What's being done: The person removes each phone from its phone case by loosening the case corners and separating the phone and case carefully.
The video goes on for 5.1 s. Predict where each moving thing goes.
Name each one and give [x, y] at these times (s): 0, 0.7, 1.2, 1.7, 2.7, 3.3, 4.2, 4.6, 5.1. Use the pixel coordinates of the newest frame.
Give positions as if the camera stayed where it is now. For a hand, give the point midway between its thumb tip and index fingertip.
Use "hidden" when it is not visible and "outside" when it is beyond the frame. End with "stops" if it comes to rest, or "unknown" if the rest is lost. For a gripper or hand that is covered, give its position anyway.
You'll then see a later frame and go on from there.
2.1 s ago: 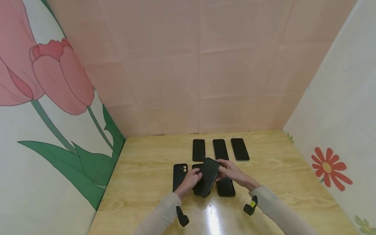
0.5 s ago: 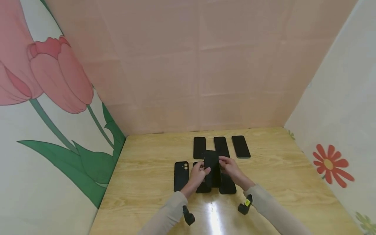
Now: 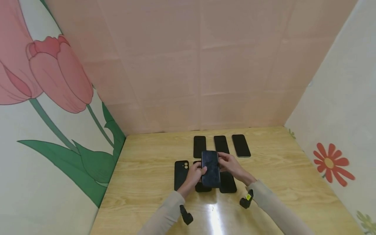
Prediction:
black smartphone: [210, 169] [209, 172] [205, 171] [202, 171] [202, 160] [203, 158] [206, 161] stops
black phone case: [210, 170] [207, 173] [203, 172] [200, 172] [202, 162] [204, 161] [207, 163] stops
left hand: [214, 167] [210, 167] [204, 163] [204, 164] [204, 159] [207, 160] [211, 160] [209, 161] [207, 161]
right hand: [223, 157] [225, 158] [218, 161] [216, 160] [216, 162] [220, 159] [223, 164] stops

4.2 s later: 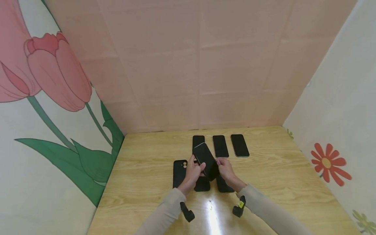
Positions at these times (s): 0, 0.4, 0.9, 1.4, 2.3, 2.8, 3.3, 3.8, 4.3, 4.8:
black phone case: [206, 163] [205, 164] [204, 163] [201, 164] [199, 166] stops
left hand: [211, 160] [209, 161] [206, 161] [204, 161] stops
right hand: [222, 164] [222, 166] [220, 165] [217, 165] [216, 166] [216, 168] [216, 169] [214, 168] [217, 168] [218, 172]

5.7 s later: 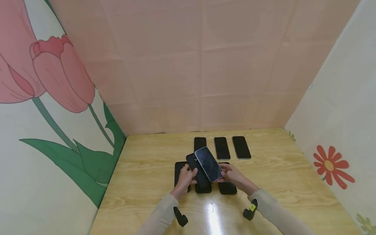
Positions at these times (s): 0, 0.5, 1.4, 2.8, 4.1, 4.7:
black smartphone: [209, 164] [220, 160] [241, 149] [261, 149] stops
black phone case: [197, 171] [202, 173] [206, 176] [207, 177] stops
left hand: [200, 166] [201, 168] [207, 171] [208, 171] stops
right hand: [225, 171] [237, 168] [256, 158] [278, 156] stops

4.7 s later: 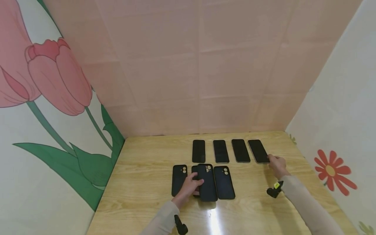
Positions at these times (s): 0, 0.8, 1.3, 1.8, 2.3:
black phone case: [207, 182] [216, 181] [225, 181] [236, 180] [246, 186]
left hand: [208, 177] [218, 178] [228, 177] [240, 178] [248, 182]
right hand: [277, 158] [274, 161] [271, 162] [273, 163] [275, 163]

